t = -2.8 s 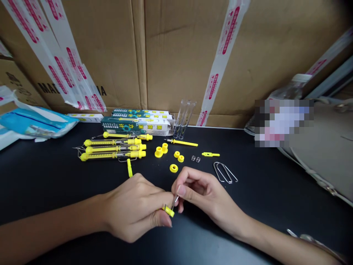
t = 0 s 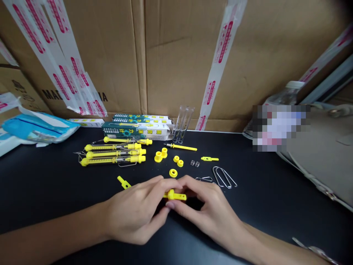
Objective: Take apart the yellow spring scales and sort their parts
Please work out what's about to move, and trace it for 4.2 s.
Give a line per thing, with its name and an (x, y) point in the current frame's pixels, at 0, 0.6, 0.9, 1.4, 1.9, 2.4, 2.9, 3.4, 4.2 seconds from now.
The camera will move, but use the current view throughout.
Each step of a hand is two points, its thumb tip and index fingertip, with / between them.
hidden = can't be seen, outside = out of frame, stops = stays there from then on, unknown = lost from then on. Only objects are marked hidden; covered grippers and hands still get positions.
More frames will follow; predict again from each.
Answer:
yellow rod with spring: (165, 196) (160, 172) (161, 169) (159, 173) (178, 204) (153, 231) (142, 167) (150, 168) (160, 189)
yellow ring cap: (171, 194) (186, 170) (179, 177) (172, 169) (165, 171) (163, 174) stops
yellow ring cap: (173, 173) (173, 173) (173, 173) (165, 166) (162, 163) (158, 165) stops
flat yellow spring connector: (124, 183) (118, 179) (119, 178) (128, 176) (137, 175) (155, 178) (184, 179) (191, 171) (186, 187)
left hand: (165, 205)/(182, 189) (158, 175)/(165, 167) (154, 172)/(167, 166) (152, 177)/(163, 174) (158, 193)/(176, 196) (158, 216)/(168, 221) (157, 177)/(153, 172) (162, 174)/(158, 169) (171, 190)/(173, 190)
right hand: (169, 202)/(169, 197) (185, 174)/(187, 167) (182, 180)/(177, 176) (180, 182)/(172, 174) (180, 183)/(165, 166) (174, 191)/(165, 166) (183, 186)/(175, 185) (191, 174)/(183, 180) (186, 191)/(176, 189)

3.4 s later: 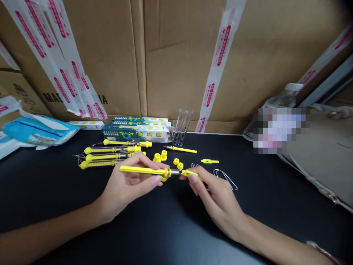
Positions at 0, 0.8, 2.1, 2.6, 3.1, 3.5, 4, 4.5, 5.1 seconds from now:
yellow rod with spring: (150, 172) (160, 193) (161, 200) (165, 197) (166, 197) (166, 198) (166, 198) (164, 199) (162, 199)
flat yellow spring connector: (191, 174) (186, 190) (176, 196) (176, 195) (178, 198) (175, 199) (173, 198) (173, 201) (175, 198)
left hand: (162, 177)/(158, 173) (170, 194)/(173, 194) (172, 204)/(169, 202) (164, 193)/(166, 203) (160, 191)/(161, 205) (170, 199)/(164, 205) (162, 189)/(160, 206) (171, 197)/(164, 207) (172, 202)/(162, 208)
right hand: (191, 177)/(183, 183) (186, 194)/(176, 192) (179, 199)/(171, 195) (181, 201)/(174, 200) (181, 203)/(176, 207) (178, 207)/(173, 205) (177, 202)/(173, 211) (177, 199)/(175, 213) (181, 204)/(172, 202)

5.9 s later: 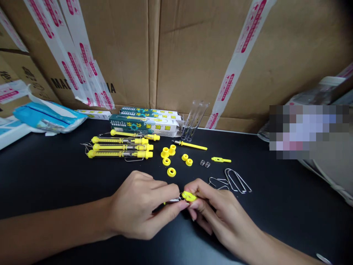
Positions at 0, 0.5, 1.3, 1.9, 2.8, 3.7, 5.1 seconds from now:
yellow rod with spring: (172, 200) (175, 196) (171, 188) (167, 173) (178, 171) (196, 147) (192, 149)
flat yellow spring connector: (189, 197) (187, 194) (205, 185) (220, 160) (222, 164) stops
left hand: (182, 200)/(168, 211) (179, 197)/(172, 207) (182, 192)/(174, 194) (166, 175)/(181, 170) (173, 174)/(157, 167) (162, 147)/(165, 164) (137, 159)/(141, 151)
right hand: (191, 197)/(190, 213) (186, 195)/(195, 218) (201, 189)/(195, 189) (220, 162)/(219, 159) (198, 190)/(192, 175) (205, 149)/(203, 146) (213, 163)/(207, 157)

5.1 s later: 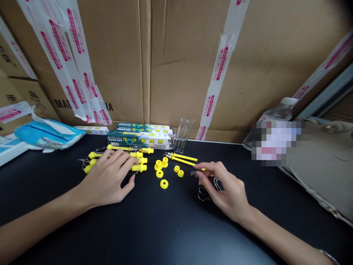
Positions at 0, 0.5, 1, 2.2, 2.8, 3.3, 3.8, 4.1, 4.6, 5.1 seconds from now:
yellow spring scale: (115, 169) (114, 176) (127, 205) (132, 219) (140, 213) (138, 215) (155, 207) (158, 207) (156, 206) (156, 203)
yellow spring scale: (118, 161) (117, 162) (131, 173) (133, 165) (123, 160) (119, 160) (115, 159) stops
yellow adjusting knob: (145, 168) (147, 172) (168, 204) (175, 208) (181, 208) (180, 209) (181, 204) (183, 209) (181, 208) (179, 205)
left hand: (133, 172)/(137, 164) (140, 174)/(137, 169) (153, 207)/(154, 209) (134, 169)/(131, 164) (121, 158)/(117, 156) unknown
right hand: (200, 173)/(195, 168) (199, 178)/(192, 176) (173, 216)/(178, 219) (176, 212)/(166, 213) (180, 207)/(184, 225) (179, 209)/(184, 227) (180, 200)/(193, 222) (181, 209)/(188, 225) (180, 208)/(183, 215) (181, 212)/(181, 208)

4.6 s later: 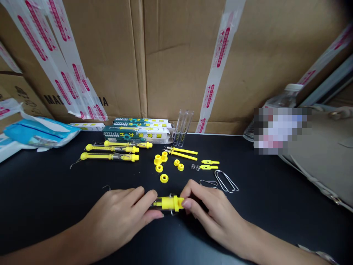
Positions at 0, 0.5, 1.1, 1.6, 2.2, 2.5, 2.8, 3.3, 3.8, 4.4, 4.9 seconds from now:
right hand: (180, 203)/(184, 210) (182, 206)/(181, 203) (180, 208)/(182, 212) (180, 204)/(178, 202) (183, 201)/(184, 211) (176, 209)/(177, 193) (178, 203)/(177, 205) (175, 209)/(179, 197) (183, 207)/(180, 210) (179, 212)/(181, 209) (177, 210)/(175, 198)

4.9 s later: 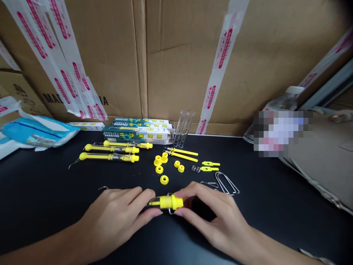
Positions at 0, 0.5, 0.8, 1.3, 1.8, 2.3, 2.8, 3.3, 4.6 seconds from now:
yellow ring cap: (159, 170) (159, 170) (159, 170) (159, 170) (159, 170) (159, 170) (159, 171) (153, 176) (152, 177)
yellow spring scale: (153, 202) (153, 202) (151, 199) (150, 198) (150, 207) (147, 207) (144, 192) (141, 199) (140, 201)
yellow adjusting knob: (180, 202) (177, 208) (170, 231) (175, 234) (186, 174) (181, 176) stops
yellow flanged bushing: (158, 160) (158, 160) (158, 160) (158, 160) (158, 160) (158, 160) (158, 160) (158, 160) (143, 160)
yellow flanged bushing: (164, 158) (164, 158) (164, 158) (164, 158) (164, 158) (164, 158) (164, 158) (164, 158) (152, 158)
left hand: (157, 209)/(152, 202) (158, 210)/(151, 203) (156, 204)/(151, 199) (156, 203)/(151, 199) (157, 211)/(151, 206) (154, 211)/(155, 187) (155, 202)/(157, 169) (149, 202)/(151, 175) (148, 204)/(147, 177)
right hand: (178, 213)/(176, 200) (179, 203)/(177, 198) (183, 205)/(180, 201) (175, 244)/(163, 233) (187, 176)/(180, 168) (185, 176)/(180, 170) (177, 192)/(163, 181) (173, 193)/(160, 181) (143, 165)/(143, 159)

